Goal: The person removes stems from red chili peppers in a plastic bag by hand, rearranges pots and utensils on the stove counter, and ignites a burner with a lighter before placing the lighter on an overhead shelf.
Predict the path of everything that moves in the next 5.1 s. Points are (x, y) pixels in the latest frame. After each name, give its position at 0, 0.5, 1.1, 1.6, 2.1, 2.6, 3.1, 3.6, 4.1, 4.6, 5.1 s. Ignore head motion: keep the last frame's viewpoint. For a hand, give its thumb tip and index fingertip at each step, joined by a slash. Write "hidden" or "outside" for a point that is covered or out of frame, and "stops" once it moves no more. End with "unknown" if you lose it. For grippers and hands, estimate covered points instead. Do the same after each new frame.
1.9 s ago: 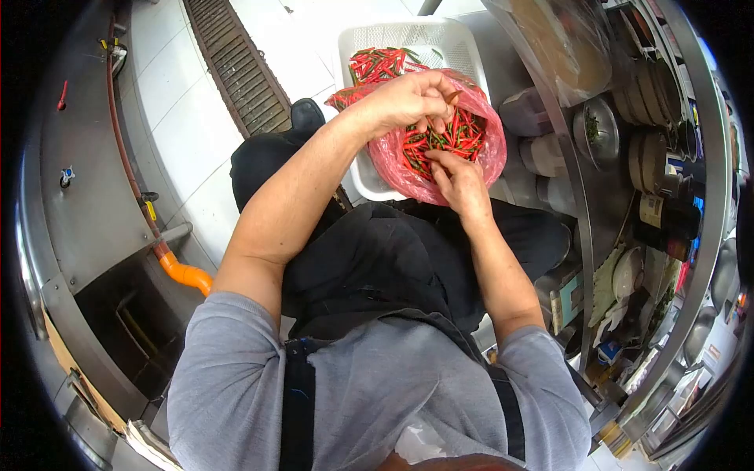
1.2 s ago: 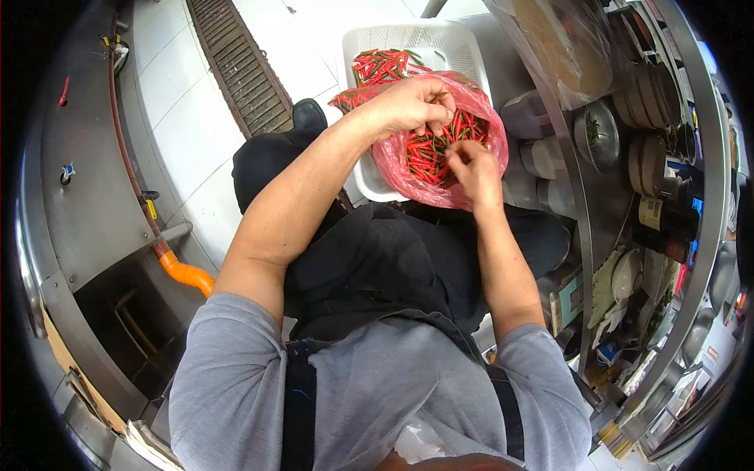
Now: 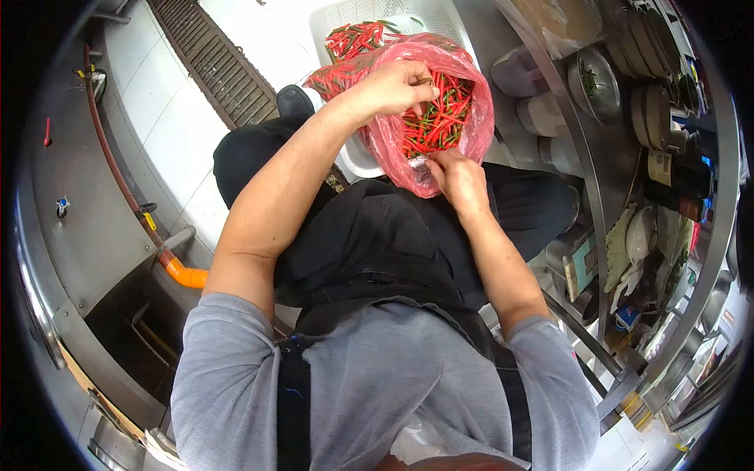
handful of red chilies: (425, 86) (421, 83) (427, 84) (439, 93) (409, 82) (377, 72) (382, 70) (391, 75) (445, 100) stops
left hand: (438, 90)/(431, 93) (440, 77)/(435, 83) (440, 71)/(442, 79) (442, 74)/(453, 78) (423, 89)/(420, 96) (397, 55)/(395, 65) (403, 50)/(398, 55) (412, 58)/(408, 61) (449, 97)/(444, 99) (438, 110)/(438, 104) (445, 91)/(445, 93)
right hand: (434, 158)/(438, 153) (505, 135)/(505, 135) (550, 107)/(548, 97) (447, 107)/(437, 109) (466, 128)/(467, 118) (639, 99)/(645, 91) (380, 132)/(395, 128) (454, 116)/(461, 117) (451, 110)/(449, 108) (460, 110)/(461, 101) (452, 121)/(453, 122)

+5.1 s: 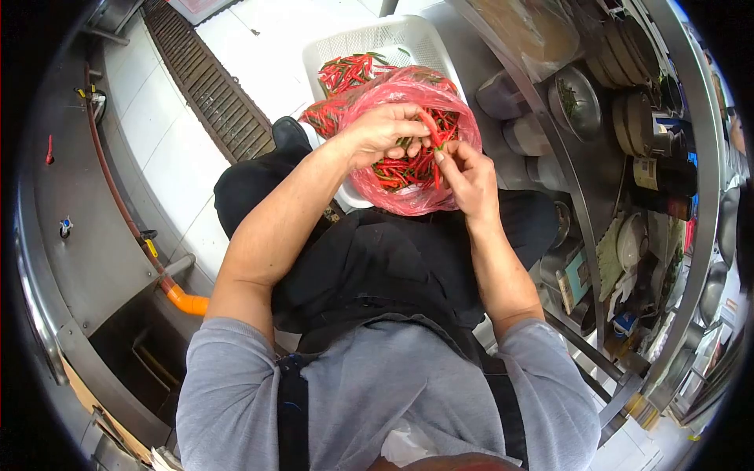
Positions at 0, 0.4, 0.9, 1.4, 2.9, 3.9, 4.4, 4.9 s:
handful of red chilies: (426, 131) (409, 156) (424, 133) (414, 146) hidden hidden hidden hidden
left hand: (430, 125)/(431, 126) (430, 134)/(433, 136) (433, 120)/(434, 122) (427, 124)/(429, 130) (385, 81)/(380, 56) (388, 87)/(392, 58) (437, 167)/(439, 165) (437, 163)/(436, 167)
right hand: (438, 153)/(439, 153) (420, 177)/(420, 167) (437, 148)/(432, 150) (437, 144)/(430, 145) (529, 112)/(528, 104) (441, 163)/(441, 156) (448, 181)/(446, 173) (451, 194)/(447, 188)

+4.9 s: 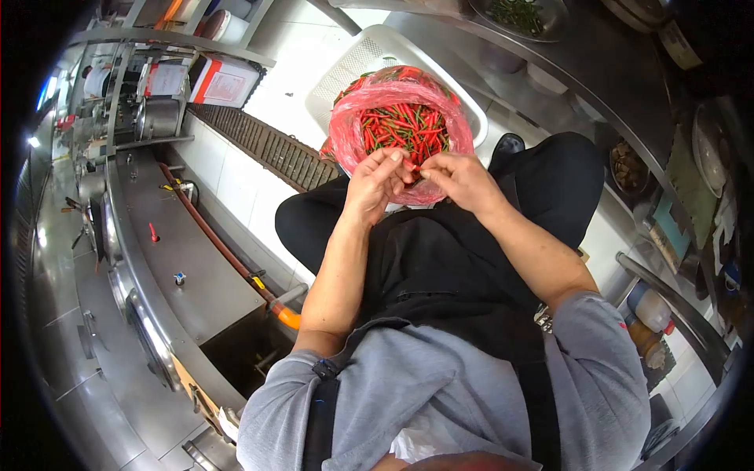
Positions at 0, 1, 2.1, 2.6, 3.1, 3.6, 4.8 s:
small bunch of red chilies: hidden hidden hidden hidden hidden (427, 140) (415, 162)
left hand: (398, 151)/(404, 154) (322, 85)/(320, 79) (390, 139)/(387, 139) (442, 152)/(440, 137) (404, 143)/(398, 135) (423, 141)/(421, 136) (413, 142)/(416, 148)
right hand: (426, 173)/(426, 168) outside (468, 112)/(467, 104) (441, 133)/(446, 145) (450, 131)/(450, 132) (442, 143)/(438, 141) (435, 184)/(425, 179)

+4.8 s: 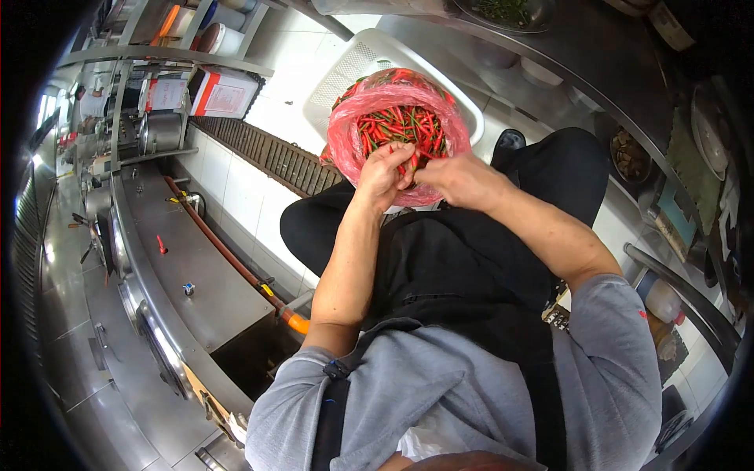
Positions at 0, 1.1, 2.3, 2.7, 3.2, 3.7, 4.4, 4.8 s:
small bunch of red chilies: (411, 164) (359, 177) (409, 143) (414, 149) (408, 151) (410, 141) (368, 135) hidden
left hand: (408, 144)/(412, 149) (361, 158)/(363, 159) (413, 125)/(412, 131) (407, 130)/(407, 130) (404, 127)/(409, 130) (417, 139)/(412, 131) (367, 115)/(365, 114) (326, 91)/(319, 82)
right hand: (432, 184)/(422, 180) (388, 146)/(396, 139) (428, 150)/(433, 148) (430, 138)/(427, 138) (423, 152)/(425, 146) (422, 151)/(424, 148) (420, 155)/(417, 151) (444, 120)/(442, 120)

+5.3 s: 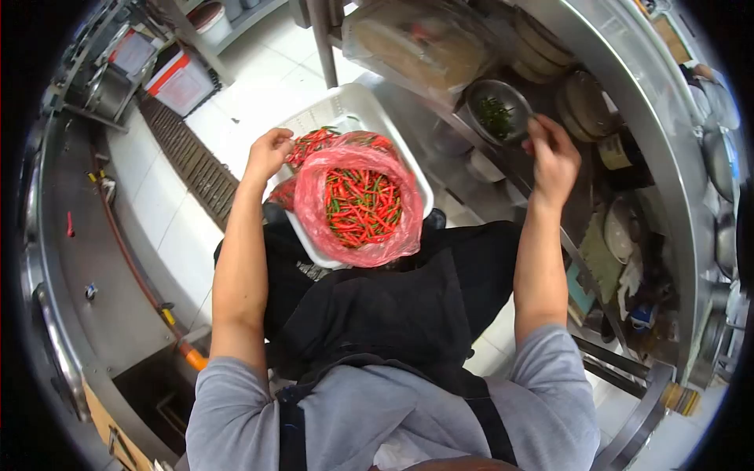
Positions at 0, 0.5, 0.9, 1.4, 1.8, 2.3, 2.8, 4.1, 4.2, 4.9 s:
pink plastic bag of red chilies: (358, 200) (358, 200) (353, 199) (370, 195) (367, 191) (371, 189) (365, 188) stops
left hand: (290, 140)/(291, 131) (275, 151)/(274, 141) (301, 147)/(298, 132) (335, 133)/(337, 129) (329, 131)/(325, 127) (333, 139)/(329, 134) (315, 140)/(318, 122) (404, 202)/(407, 178) (399, 203)/(403, 186) (389, 206)/(386, 196)
right hand: (534, 122)/(537, 113) (428, 174)/(427, 162) (423, 175)/(425, 165) (407, 145)/(404, 132) (382, 158)/(389, 136) (401, 151)/(407, 147) (377, 203)/(372, 193) (447, 184)/(448, 173) (451, 185)/(452, 175) (456, 187)/(455, 178)

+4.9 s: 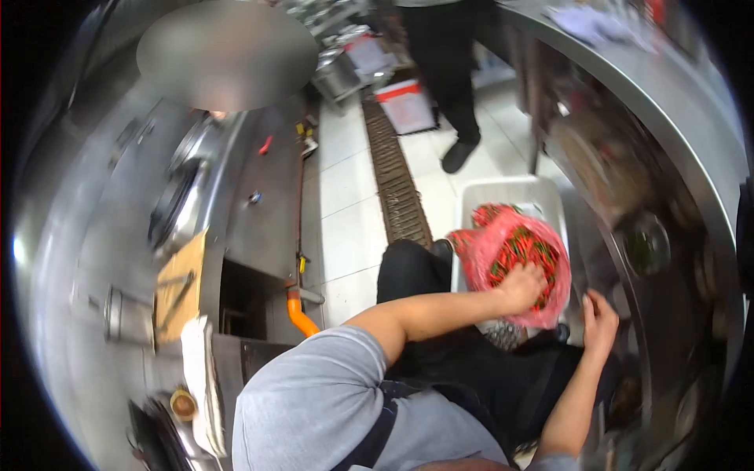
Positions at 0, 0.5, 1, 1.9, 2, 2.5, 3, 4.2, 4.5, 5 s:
small bunch of red chilies: hidden hidden (509, 241) (534, 268) (540, 274) (520, 262) (547, 274) (537, 291) (529, 291) (511, 264)
left hand: (532, 290)/(534, 282) (522, 274)/(528, 269) (511, 246)/(513, 233) (532, 272)/(537, 261) (536, 277)/(543, 266) (523, 267)/(534, 254) (538, 279)/(554, 265) (548, 285)/(552, 280) (545, 276)/(541, 283) (521, 245)/(520, 255)
right hand: (588, 297)/(590, 290) (582, 295)/(585, 289) (581, 293)/(584, 288) (556, 289)/(562, 279) (552, 288)/(558, 277) (563, 288)/(563, 289) (555, 287)/(555, 284) (552, 295)/(551, 294) (546, 303)/(544, 300) (559, 290)/(559, 285)

